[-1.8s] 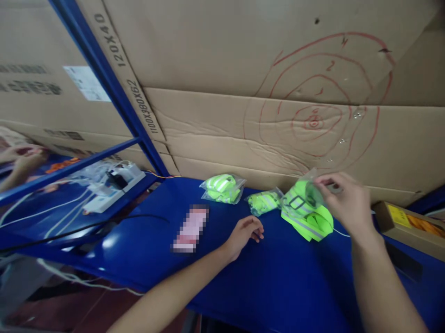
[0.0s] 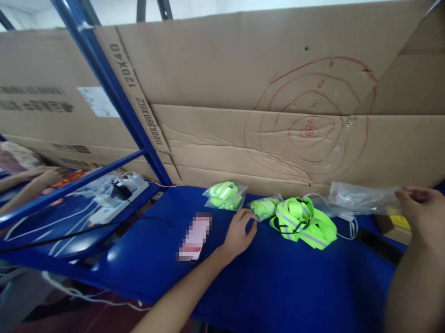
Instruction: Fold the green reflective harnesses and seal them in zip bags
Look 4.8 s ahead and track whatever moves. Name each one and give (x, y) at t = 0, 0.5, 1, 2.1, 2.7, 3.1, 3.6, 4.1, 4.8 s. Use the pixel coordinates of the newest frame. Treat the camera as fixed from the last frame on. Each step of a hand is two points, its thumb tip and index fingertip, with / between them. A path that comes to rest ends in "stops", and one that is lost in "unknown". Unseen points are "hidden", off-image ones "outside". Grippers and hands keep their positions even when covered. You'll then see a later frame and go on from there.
green reflective harness: (264, 208) (268, 202) (262, 208) (258, 212) (261, 210) (260, 208) (253, 206) (253, 216) (319, 196)
clear zip bag: (365, 199) (383, 204) stops
clear zip bag: (266, 206) (268, 200) (259, 209) (261, 222) (260, 221) (254, 208) (248, 206) (251, 216) (320, 189)
left hand: (258, 224)/(261, 223) (265, 209)/(262, 198) (253, 213)/(253, 205) (269, 227)/(265, 234) (263, 228)/(258, 235) (239, 203)/(237, 206) (234, 202)/(237, 198) (244, 209)/(248, 205) (254, 217)/(254, 218)
right hand: (392, 195)/(404, 192) (309, 210)/(301, 201) (282, 196)/(276, 190) (261, 220)/(261, 222) (262, 223)/(264, 225) (276, 221)/(283, 227) (279, 193)/(271, 198) (272, 207)/(274, 211) (333, 172)/(331, 176)

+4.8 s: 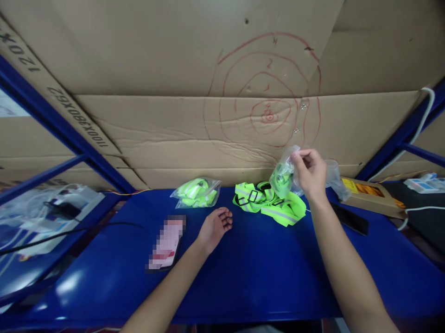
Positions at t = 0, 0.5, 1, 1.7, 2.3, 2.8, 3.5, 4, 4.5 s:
green reflective harness: (282, 179) (265, 186) stops
clear zip bag: (285, 172) (281, 154) (315, 171) (309, 178) (303, 175) (298, 175) hidden hidden hidden
bunch of clear zip bags: (303, 184) (303, 184) (303, 184) (303, 184) (303, 184) (299, 177) (255, 229) (259, 238) (258, 230)
left hand: (225, 210)/(226, 211) (229, 212)/(230, 214) (225, 208)/(224, 211) (211, 203)/(206, 192) (214, 203)/(211, 194) (222, 210)/(222, 200) (238, 224)/(243, 206) (239, 213)/(247, 211) (239, 217)/(241, 210)
right hand: (291, 155)/(291, 159) (296, 152)/(294, 155) (338, 160)/(339, 161) (340, 168)/(342, 166) (310, 179)/(294, 164) (300, 194)/(286, 176) (263, 214)/(262, 212) (262, 222)/(263, 212) (269, 213)/(271, 209)

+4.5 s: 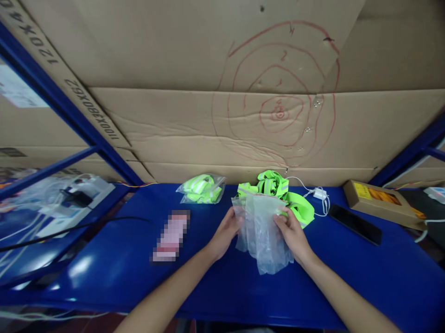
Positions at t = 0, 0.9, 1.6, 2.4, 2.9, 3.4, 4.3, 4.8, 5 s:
green reflective harness: (199, 185) (199, 185) (199, 185) (199, 185) (199, 185) (199, 185) (215, 181) (250, 241) (255, 220)
clear zip bag: (200, 185) (200, 185) (200, 185) (200, 185) (200, 185) (200, 185) (211, 177) (251, 237) (258, 220)
bunch of clear zip bags: (263, 232) (252, 271) (243, 267) (245, 267) (247, 263) (283, 275) (357, 220) (350, 228) (350, 228)
left hand: (243, 218)/(245, 209) (253, 255)/(262, 245) (269, 280)/(261, 242) (232, 273)/(234, 247) (234, 266)/(216, 241) (240, 286)/(237, 260) (198, 180)/(203, 176) (239, 218)/(242, 215) (257, 248)/(258, 250)
right hand: (274, 214)/(277, 210) (272, 236)/(265, 223) (258, 246)/(250, 231) (270, 271)/(263, 242) (263, 263)/(262, 234) (307, 264)/(306, 235) (333, 222)/(338, 211) (269, 222)/(265, 225) (275, 225)/(270, 222)

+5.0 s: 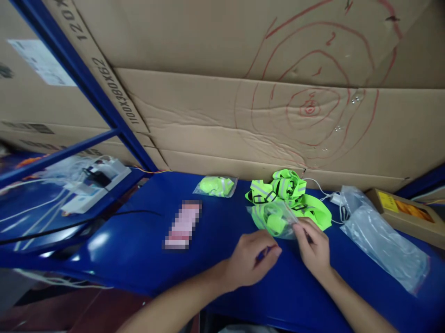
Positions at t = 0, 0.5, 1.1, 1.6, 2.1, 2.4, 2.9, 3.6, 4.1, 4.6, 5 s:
green reflective harness: (270, 218) (269, 221) (271, 223) (268, 223) (270, 225) (275, 225) (294, 196) (326, 201) stops
green reflective harness: (216, 186) (216, 186) (216, 186) (216, 186) (216, 186) (216, 186) (216, 186) (216, 186) (216, 186) (230, 187) (248, 256)
clear zip bag: (274, 219) (273, 229) (276, 234) (273, 233) (273, 231) (276, 226) (286, 197) (350, 165) (360, 187) (371, 210) (366, 201)
clear zip bag: (216, 186) (216, 186) (216, 186) (216, 186) (216, 186) (216, 186) (216, 186) (216, 186) (216, 186) (232, 185) (258, 253)
left hand: (276, 249)/(276, 251) (282, 244)/(277, 250) (282, 254)/(275, 254) (275, 251)/(269, 257) (274, 250)/(269, 258) (263, 230)/(256, 242) (245, 206)/(250, 206) (258, 219)/(257, 220) (246, 203)/(243, 196) (227, 188)/(226, 187) (260, 219)/(266, 219)
right hand: (294, 227)/(288, 223) (284, 247)/(280, 245) (280, 249)/(276, 251) (281, 249)/(284, 257) (285, 247)/(291, 258) (300, 215)/(294, 228) (317, 180)/(318, 182) (383, 137)/(393, 137) unknown

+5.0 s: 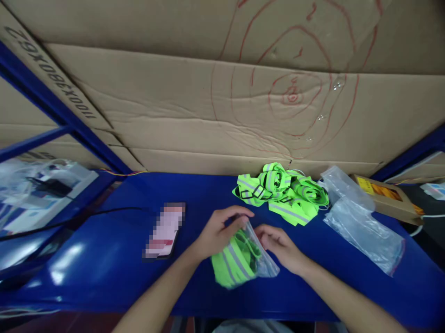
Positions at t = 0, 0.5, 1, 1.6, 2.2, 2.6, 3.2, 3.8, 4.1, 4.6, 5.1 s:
green reflective harness: (235, 259) (267, 221) (264, 215) (267, 220) (263, 209) (269, 196) (305, 168) stops
clear zip bag: (245, 255) (271, 222) (261, 228) (268, 227) (257, 209) (268, 198) (323, 139) (372, 202) (373, 192) (355, 187) (386, 190)
left hand: (246, 218)/(252, 218) (254, 239)/(260, 244) (267, 244)/(258, 244) (263, 240)/(255, 246) (237, 205)/(234, 209) (235, 203)/(243, 201) (249, 216)/(252, 217) (258, 225)/(258, 227) (261, 228)/(260, 229) (265, 231)/(264, 236) (270, 239)/(268, 242)
right hand: (262, 235)/(252, 241) (285, 217)/(282, 223) (264, 243)/(262, 245) (277, 232)/(280, 238) (287, 205)/(282, 206) (299, 195)/(300, 197) (343, 129)/(346, 132) (383, 215)/(395, 215) (389, 200)/(400, 191) (358, 204)/(357, 196) (389, 209)/(385, 196)

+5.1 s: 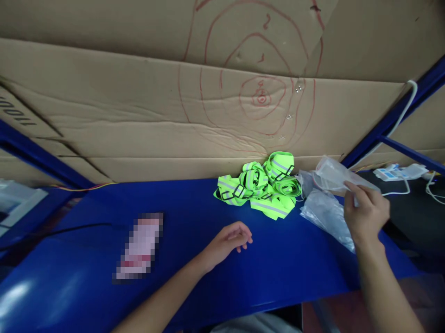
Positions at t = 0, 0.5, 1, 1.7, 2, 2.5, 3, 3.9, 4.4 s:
green reflective harness: (232, 190) (232, 190) (232, 190) (232, 190) (232, 190) (232, 190) (232, 190) (232, 190) (220, 196)
clear zip bag: (341, 178) (330, 209) (332, 209) (349, 224) (349, 224) (349, 224) hidden hidden hidden
left hand: (251, 236)/(251, 239) (252, 238)/(252, 242) (250, 246)/(253, 245) (254, 245)/(255, 247) (255, 248)/(256, 250) (255, 248)/(256, 250) (257, 248)/(258, 249) (247, 233)/(249, 235) (219, 205)/(211, 201)
right hand: (348, 193)/(344, 182) (315, 224)/(323, 203) (337, 224)/(328, 209) (305, 196)/(309, 191) (303, 196)/(306, 186) (353, 165)/(355, 154) (378, 225)/(373, 214) (259, 204)/(256, 192) (232, 217)/(223, 204)

